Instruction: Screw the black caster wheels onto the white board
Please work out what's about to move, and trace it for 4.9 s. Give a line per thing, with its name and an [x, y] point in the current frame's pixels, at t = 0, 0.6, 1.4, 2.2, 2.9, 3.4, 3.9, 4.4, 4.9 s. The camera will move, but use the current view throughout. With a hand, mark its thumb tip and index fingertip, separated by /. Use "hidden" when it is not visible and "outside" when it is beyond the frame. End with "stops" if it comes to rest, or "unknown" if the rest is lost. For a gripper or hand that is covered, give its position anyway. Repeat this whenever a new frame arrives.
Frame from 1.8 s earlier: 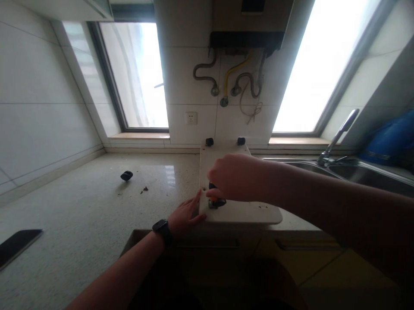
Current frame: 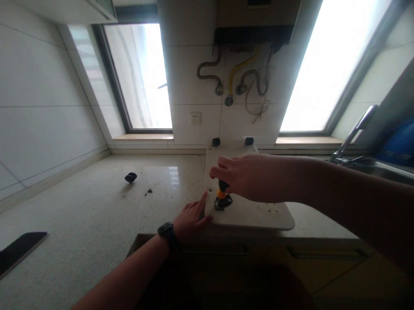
right hand: [224, 187]/[215, 178] [218, 187]/[229, 182] [226, 189]/[227, 190] [224, 199]/[221, 192] [212, 190]/[223, 183] [216, 184]/[228, 176] [229, 194]/[228, 186] [224, 187]/[237, 183] [219, 190]/[229, 181]

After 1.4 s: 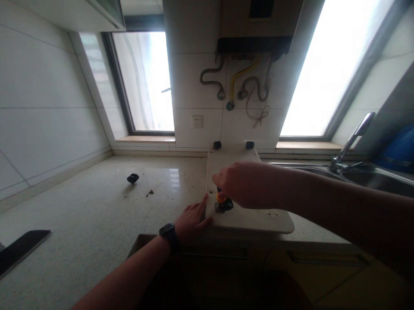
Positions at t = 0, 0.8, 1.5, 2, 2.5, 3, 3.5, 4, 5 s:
orange and black screwdriver: [221, 196] [220, 198] [221, 197] [224, 193] [224, 196] [226, 191] [223, 192] [254, 170] [242, 205]
left hand: [213, 219]/[207, 194] [213, 219]/[208, 195] [213, 219]/[208, 195] [213, 220]/[208, 194] [213, 219]/[207, 194] [211, 215]/[208, 194] [211, 215]/[209, 194] [213, 219]/[214, 201] [221, 231]/[221, 211]
right hand: [227, 191]/[228, 192] [225, 200]/[223, 193] [214, 192]/[224, 185] [218, 186]/[229, 178] [230, 196]/[229, 188] [225, 189]/[238, 186] [221, 192]/[230, 183] [249, 150]/[246, 150] [236, 216]/[237, 206]

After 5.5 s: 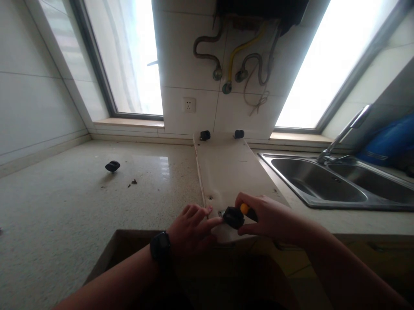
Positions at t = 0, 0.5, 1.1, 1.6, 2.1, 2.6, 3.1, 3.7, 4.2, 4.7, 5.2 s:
orange and black screwdriver: [246, 210] [243, 192] [239, 177] [237, 176] [237, 178] [233, 179] [230, 182] [230, 183] [229, 183] [226, 185] [226, 184]
small dark screw: [129, 185] [129, 185] [129, 185] [130, 185] [130, 184] [189, 197] [192, 200] [192, 200] [191, 200] [187, 197] [188, 199]
left hand: [215, 237]/[221, 221] [214, 237]/[223, 221] [202, 223]/[206, 206] [131, 183]/[127, 183] [135, 183]/[133, 185] [186, 194]/[187, 199] [192, 197]/[192, 202] [193, 198]/[191, 204] [191, 198]/[191, 204] [185, 197]/[187, 202] [187, 198]/[189, 203]

